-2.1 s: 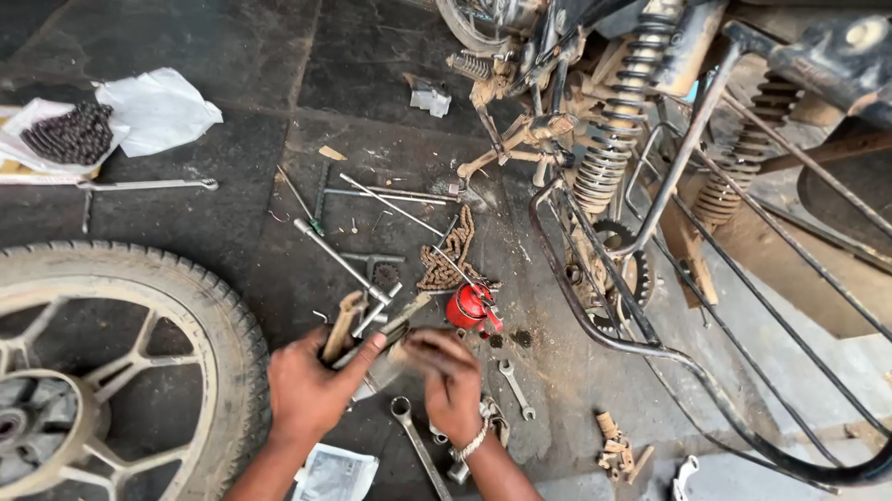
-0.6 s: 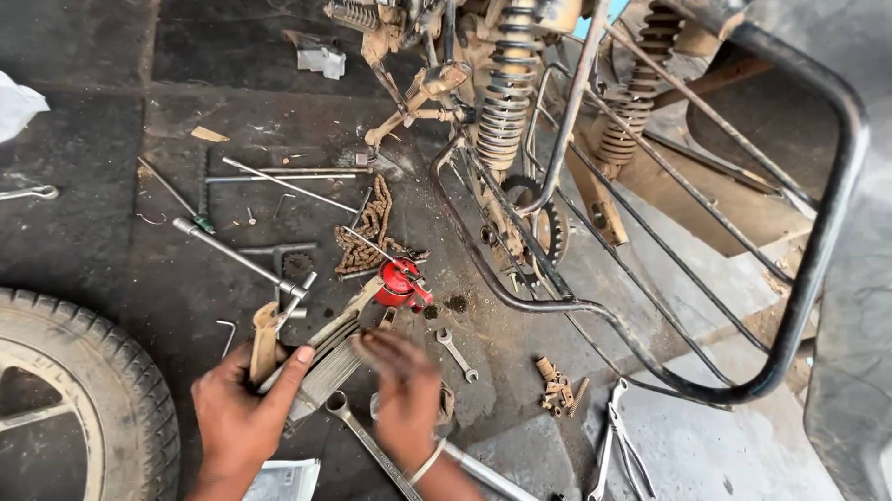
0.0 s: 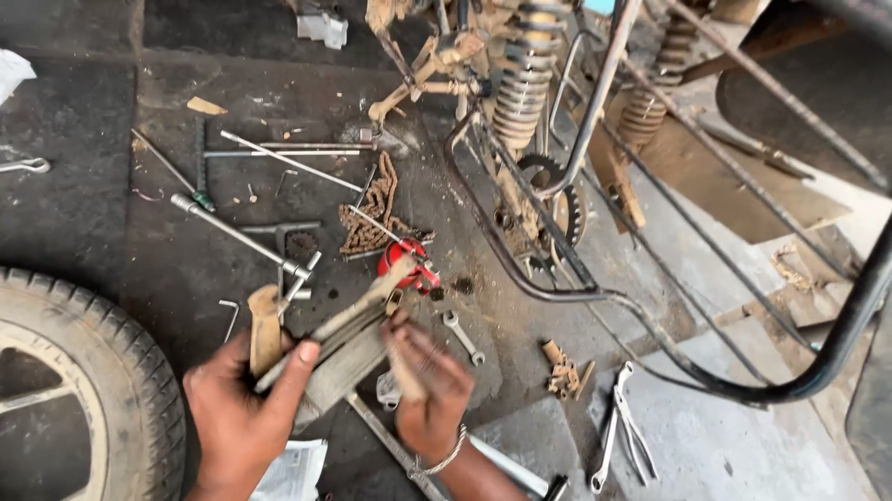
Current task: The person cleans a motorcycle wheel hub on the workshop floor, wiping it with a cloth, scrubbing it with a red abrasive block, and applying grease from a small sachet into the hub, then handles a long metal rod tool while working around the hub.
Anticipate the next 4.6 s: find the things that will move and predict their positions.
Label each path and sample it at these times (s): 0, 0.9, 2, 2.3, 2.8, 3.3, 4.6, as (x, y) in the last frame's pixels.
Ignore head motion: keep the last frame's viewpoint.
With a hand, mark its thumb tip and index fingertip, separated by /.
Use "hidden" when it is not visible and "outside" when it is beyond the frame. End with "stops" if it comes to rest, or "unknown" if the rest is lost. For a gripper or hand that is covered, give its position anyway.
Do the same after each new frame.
red sandpaper with beige backing: (404, 365) (370, 360) (372, 351) (376, 352) (436, 340) (361, 349) (372, 344)
left hand: (308, 343)/(292, 351) (316, 347)/(290, 353) (317, 333)/(294, 351) (320, 339)/(291, 361) (270, 359)/(262, 347) (301, 340)/(281, 363) (311, 337)/(288, 352)
right hand: (399, 358)/(395, 335) (345, 415)/(324, 403) (338, 410)/(319, 406) (351, 395)/(339, 384) (456, 349)/(434, 325) (335, 395)/(329, 383) (360, 403)/(343, 396)

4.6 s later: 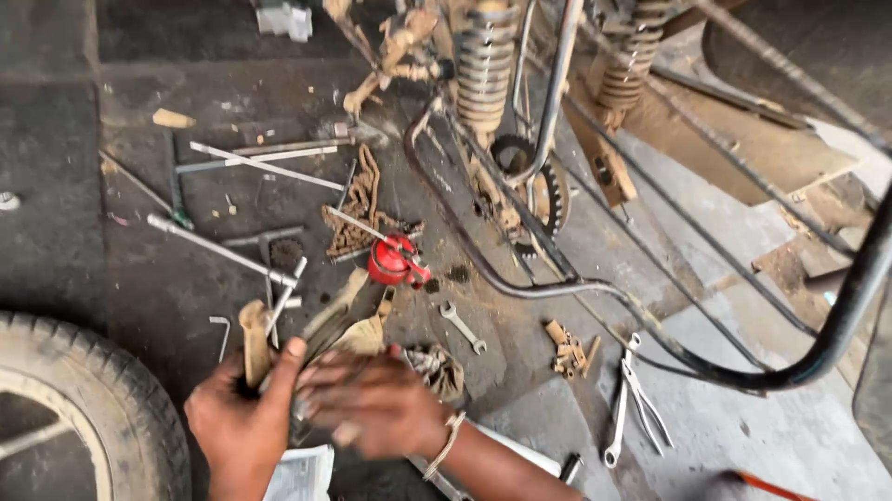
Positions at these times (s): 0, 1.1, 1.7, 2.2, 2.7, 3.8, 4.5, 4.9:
round metal brake hub plate: (315, 348) (322, 350) (306, 363) (293, 374) (332, 406) (307, 379) (278, 377) (284, 372)
red sandpaper with beige backing: (357, 348) (364, 348) (425, 346) (355, 420) (340, 360) (405, 313) (332, 341) (328, 346)
right hand: (349, 409)/(330, 405) (361, 395)/(332, 409) (454, 344)/(448, 328) (394, 368)/(372, 359) (358, 408)/(341, 360) (400, 313)/(424, 270) (324, 394)/(310, 357) (315, 403)/(305, 388)

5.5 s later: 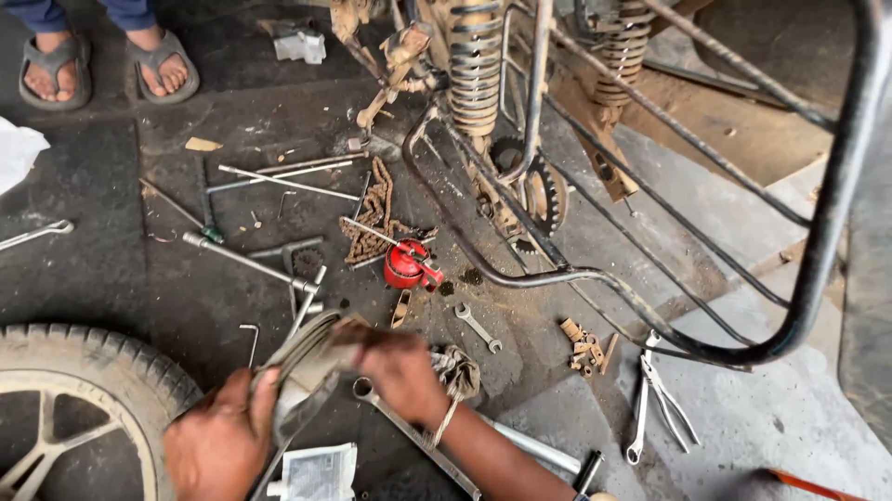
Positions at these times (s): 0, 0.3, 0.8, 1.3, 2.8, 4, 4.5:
round metal brake hub plate: (307, 370) (305, 369) (312, 376) (301, 358) (337, 408) (301, 354) (336, 378)
red sandpaper with beige backing: (343, 342) (344, 338) (371, 332) (323, 415) (347, 330) (338, 409) (397, 362)
left hand: (269, 373)/(249, 391) (272, 369)/(250, 382) (262, 376)/(245, 397) (251, 389)/(258, 396) (286, 388)/(318, 383) (309, 384)/(276, 362) (349, 385)/(293, 365)
right hand: (351, 373)/(336, 374) (342, 381)/(339, 379) (397, 331)/(381, 341) (347, 370)/(329, 360) (348, 358)/(344, 334) (343, 364)/(339, 343) (392, 342)/(396, 326)

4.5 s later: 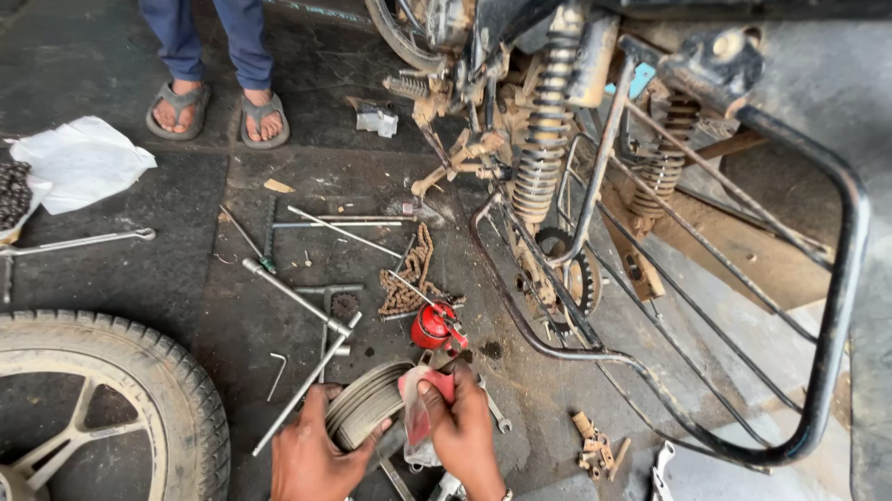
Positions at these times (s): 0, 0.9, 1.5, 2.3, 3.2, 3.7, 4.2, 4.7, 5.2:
round metal brake hub plate: (371, 406) (347, 407) (346, 409) (344, 392) (337, 415) (337, 404) (356, 384) stops
red sandpaper with beige backing: (425, 404) (396, 383) (391, 388) hidden (385, 386) (385, 383) (392, 369) hidden hidden
left hand: (381, 415)/(335, 386) (349, 422)/(315, 389) (348, 432)/(311, 390) (339, 402)/(307, 370) (353, 437)/(311, 405) (350, 429)/(306, 390) (360, 402)/(331, 374) stops
right hand: (424, 383)/(430, 368) (381, 416)/(376, 392) (389, 404)/(379, 385) (379, 387)/(369, 381) (369, 428)/(361, 415) (363, 420)/(353, 406) (378, 392)/(371, 372) (392, 378)/(386, 359) (370, 385)/(363, 369)

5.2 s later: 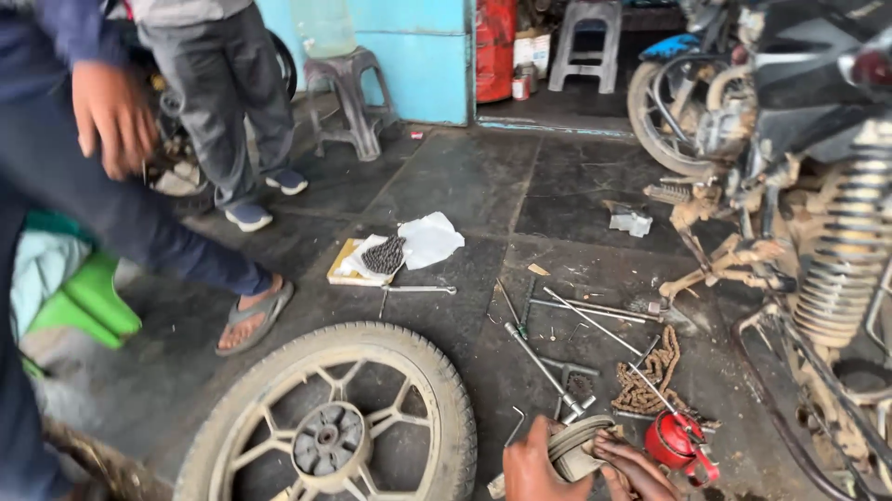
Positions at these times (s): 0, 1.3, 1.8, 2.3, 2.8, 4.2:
round metal brake hub plate: (580, 448) (580, 450) (577, 444) (575, 437) (578, 448) (550, 466)
red sandpaper with beige backing: hidden (643, 462) (608, 441) (609, 438) (614, 441) outside
left hand: (587, 462)/(561, 433) (584, 466)/(557, 431) (583, 468)/(555, 433) (578, 473)/(545, 420) (585, 465)/(561, 431) (531, 441)/(501, 436)
right hand: (600, 468)/(595, 448) (572, 482)/(562, 459) (591, 484)/(581, 461) (586, 471)/(586, 451) (597, 466)/(592, 450) outside

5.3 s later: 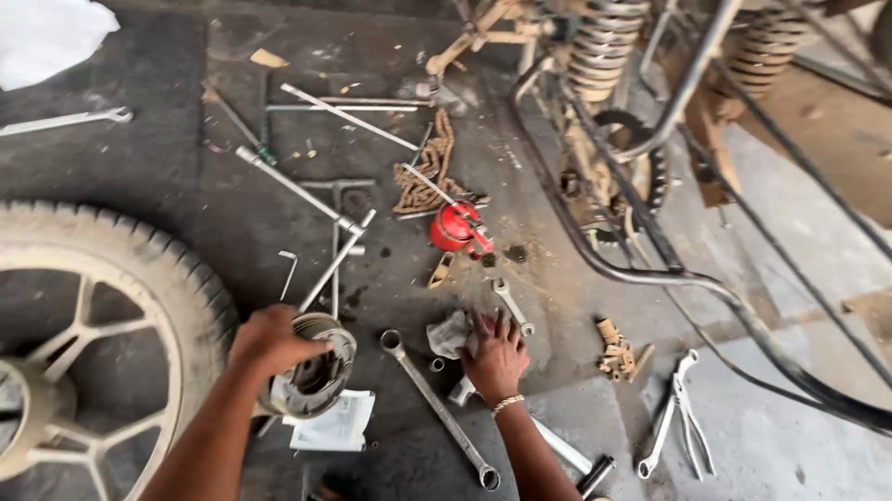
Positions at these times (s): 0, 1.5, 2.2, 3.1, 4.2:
round metal brake hub plate: (309, 366) hidden (298, 434) stops
red sandpaper with beige backing: (481, 348) hidden (479, 381) stops
white grease sachet with spout: (334, 422) (317, 333) (356, 375) (329, 385) (317, 399)
left hand: (324, 341)/(288, 317) (336, 330)/(315, 305) (348, 362)/(335, 319) (325, 372)/(319, 336) (333, 380)/(323, 356)
right hand: (452, 351)/(460, 314) (353, 308)/(352, 305) (370, 312)/(377, 332) (356, 327)/(363, 352) (355, 355)/(347, 340)

